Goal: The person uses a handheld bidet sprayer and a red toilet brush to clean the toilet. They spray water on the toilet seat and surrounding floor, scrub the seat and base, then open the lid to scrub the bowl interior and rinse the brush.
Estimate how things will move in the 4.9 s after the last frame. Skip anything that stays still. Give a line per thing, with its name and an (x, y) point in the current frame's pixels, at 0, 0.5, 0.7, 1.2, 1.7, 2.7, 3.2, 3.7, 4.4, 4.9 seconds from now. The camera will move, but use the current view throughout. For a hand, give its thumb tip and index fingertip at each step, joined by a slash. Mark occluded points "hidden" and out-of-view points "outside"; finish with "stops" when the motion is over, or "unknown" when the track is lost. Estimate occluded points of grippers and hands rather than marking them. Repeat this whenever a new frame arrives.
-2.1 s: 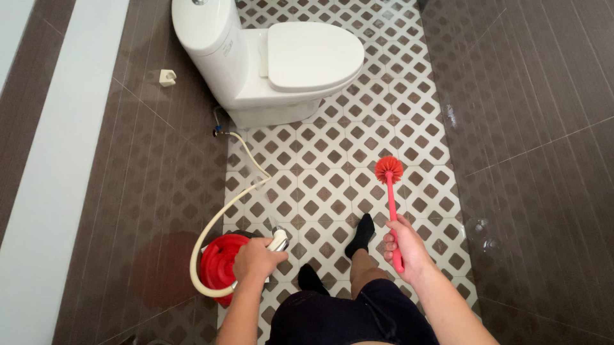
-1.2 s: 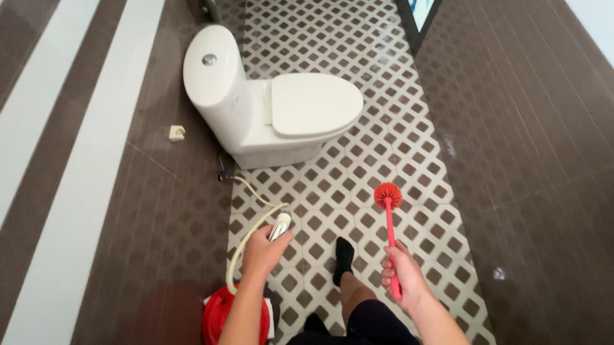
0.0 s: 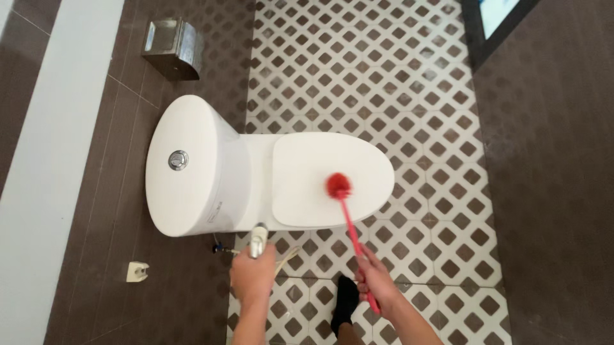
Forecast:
red toilet brush: (350, 226) (357, 221) (364, 217) (365, 220) (379, 215) (376, 219) (347, 221) (334, 195) (357, 168) (346, 169)
handheld bidet sprayer with hose: (257, 243) (245, 232) (231, 229) (232, 207) (317, 217) (289, 216) (267, 199) (266, 193) (280, 191) (290, 194)
left hand: (270, 245)/(264, 253) (256, 232)/(250, 239) (241, 224)/(241, 234) (244, 207)/(240, 219) (325, 220)/(320, 231) (298, 221)/(296, 232) (276, 201)/(274, 213) (275, 191)/(273, 206) (288, 191)/(288, 207) (299, 192)/(300, 207)
right hand: (360, 258)/(360, 247) (368, 256)/(368, 242) (369, 255)/(372, 241) (367, 247)/(371, 239) (372, 245)/(370, 245) (384, 246)/(380, 254) (384, 249)/(395, 253) (366, 222)/(375, 227) (369, 200)/(375, 208) (362, 200)/(369, 208)

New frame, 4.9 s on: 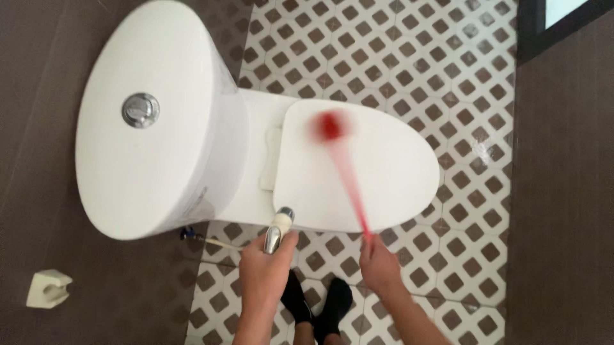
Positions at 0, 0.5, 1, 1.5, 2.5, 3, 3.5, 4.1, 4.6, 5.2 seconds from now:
red toilet brush: (350, 187) (422, 229) (370, 224) (352, 268) (409, 231) (360, 264) (409, 261) (320, 223) (288, 260) (365, 288)
handheld bidet sprayer with hose: (277, 231) (295, 233) (294, 235) (274, 250) (273, 262) (292, 262) (346, 251) (287, 228) (216, 275) (222, 316)
left hand: (293, 233)/(288, 256) (308, 238)/(300, 262) (309, 238)/(304, 259) (288, 252)/(286, 273) (287, 265)/(284, 283) (304, 265)/(296, 276) (358, 261)/(346, 275) (301, 234)/(295, 252) (229, 272)/(222, 292) (232, 317)/(229, 337)
right hand: (364, 238)/(366, 246) (410, 283)/(410, 289) (388, 279)/(393, 284) (400, 323)/(404, 321) (404, 290)/(407, 302) (395, 321)/(402, 323) (398, 321)/(396, 324) (358, 274)/(364, 282) (325, 309)/(337, 312) (381, 326)/(388, 342)

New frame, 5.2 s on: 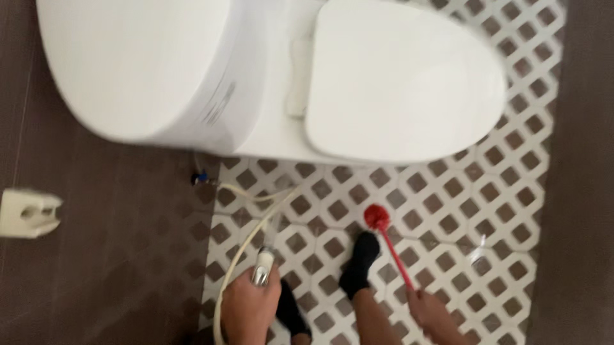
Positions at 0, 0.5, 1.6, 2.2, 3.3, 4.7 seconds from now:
red toilet brush: (392, 251) (329, 198) (225, 253) (248, 190) (348, 271) (434, 242)
handheld bidet sprayer with hose: (262, 268) (173, 236) (149, 218) (150, 222) (322, 264) (422, 180)
left hand: (273, 270)/(268, 290) (182, 233)/(183, 251) (157, 216)/(155, 233) (159, 217)/(151, 228) (325, 277)/(315, 281) (434, 181)/(420, 195)
right hand: (409, 289)/(413, 304) (334, 236)/(339, 242) (238, 240)/(248, 239) (275, 230)/(285, 221) (363, 319)/(370, 322) (414, 261)/(400, 268)

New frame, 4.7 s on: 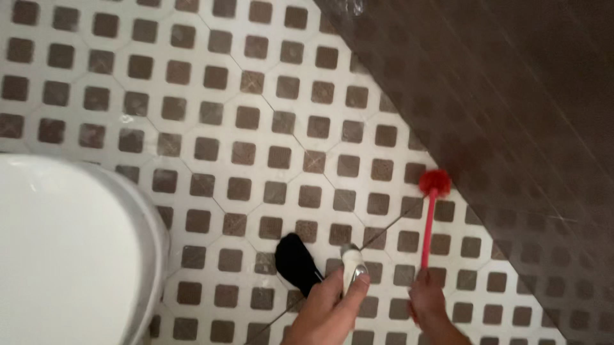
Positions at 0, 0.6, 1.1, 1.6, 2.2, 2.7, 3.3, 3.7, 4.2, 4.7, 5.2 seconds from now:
red toilet brush: (429, 228) (339, 213) (332, 202) (347, 164) (276, 157) (255, 151) (240, 143) (221, 136) (221, 141) (221, 145) (247, 123)
handheld bidet sprayer with hose: (354, 269) (354, 253) (327, 237) (342, 195) (214, 191) (154, 206) (44, 205) (47, 214) (66, 204) (108, 209) (180, 200)
left hand: (365, 271)/(365, 284) (370, 260)/(350, 273) (344, 242)/(323, 248) (359, 194)/(345, 216) (232, 181)/(227, 217) (170, 197)/(169, 237) (51, 193)/(82, 232) (56, 203)/(79, 245) (83, 193)/(100, 237) (125, 204)/(133, 238) (187, 198)/(188, 237)
right hand: (421, 267)/(412, 276) (371, 278)/(375, 288) (356, 242)/(358, 252) (370, 200)/(364, 215) (316, 189)/(313, 204) (299, 184)/(299, 201) (276, 180)/(269, 190) (249, 175)/(247, 185) (245, 177)/(247, 183) (246, 182)/(245, 191) (262, 161)/(259, 169)

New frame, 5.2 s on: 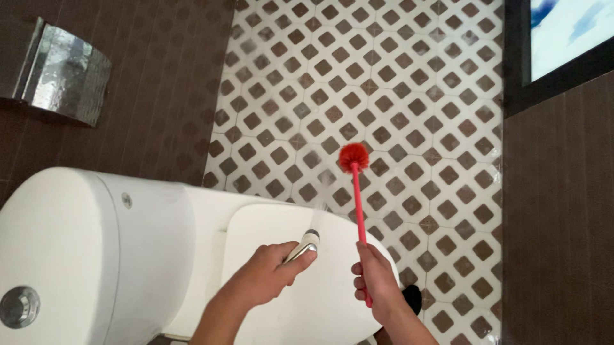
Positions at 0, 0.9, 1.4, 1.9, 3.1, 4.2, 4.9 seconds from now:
red toilet brush: (360, 213) (315, 249) (319, 242) (308, 230) (329, 264) (370, 238) (256, 253)
handheld bidet sprayer with hose: (303, 248) (235, 269) (214, 243) (186, 228) (256, 234) (292, 230) outside
left hand: (310, 250)/(294, 275) (239, 263)/(249, 281) (210, 222)/(223, 233) (187, 204)/(190, 230) (258, 214)/(262, 241) (289, 213)/(297, 227) outside/(161, 341)
right hand: (360, 245)/(353, 249) (330, 301)/(326, 313) (341, 281)/(336, 296) (335, 238)/(333, 247) (361, 279)/(356, 288) (405, 254)/(400, 264) (322, 302)/(321, 289)

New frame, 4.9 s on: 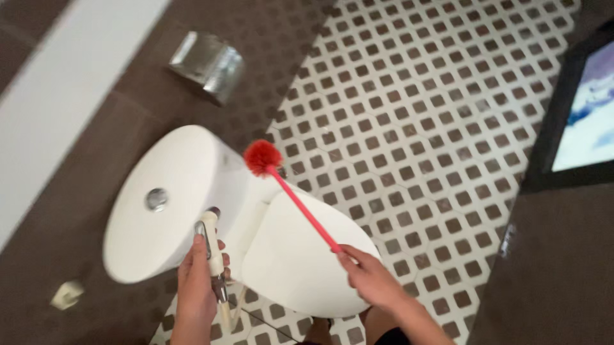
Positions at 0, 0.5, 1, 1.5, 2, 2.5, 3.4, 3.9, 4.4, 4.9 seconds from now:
red toilet brush: (301, 208) (177, 262) (212, 227) (298, 264) (347, 274) (396, 260) (411, 294) (408, 288) (424, 255) (386, 224)
handheld bidet sprayer with hose: (211, 241) (114, 290) (115, 304) (135, 318) outside (154, 334) (150, 276) (190, 263) (286, 247) (314, 250)
left hand: (198, 236)/(221, 242) (87, 293)/(125, 283) (92, 307)/(135, 306) (111, 314)/(153, 318) outside (136, 330)/(170, 335) (135, 266)/(162, 277) (182, 253)/(201, 270) (283, 243)/(290, 254) (316, 247)/(313, 258)
right hand: (342, 255)/(338, 250) (227, 306)/(234, 297) (255, 276)/(266, 278) (332, 319)/(327, 331) (365, 321)/(360, 339) (401, 300)/(400, 315) (406, 309)/(409, 320) (391, 310)/(395, 321) (392, 276)/(394, 277) (369, 253)/(374, 251)

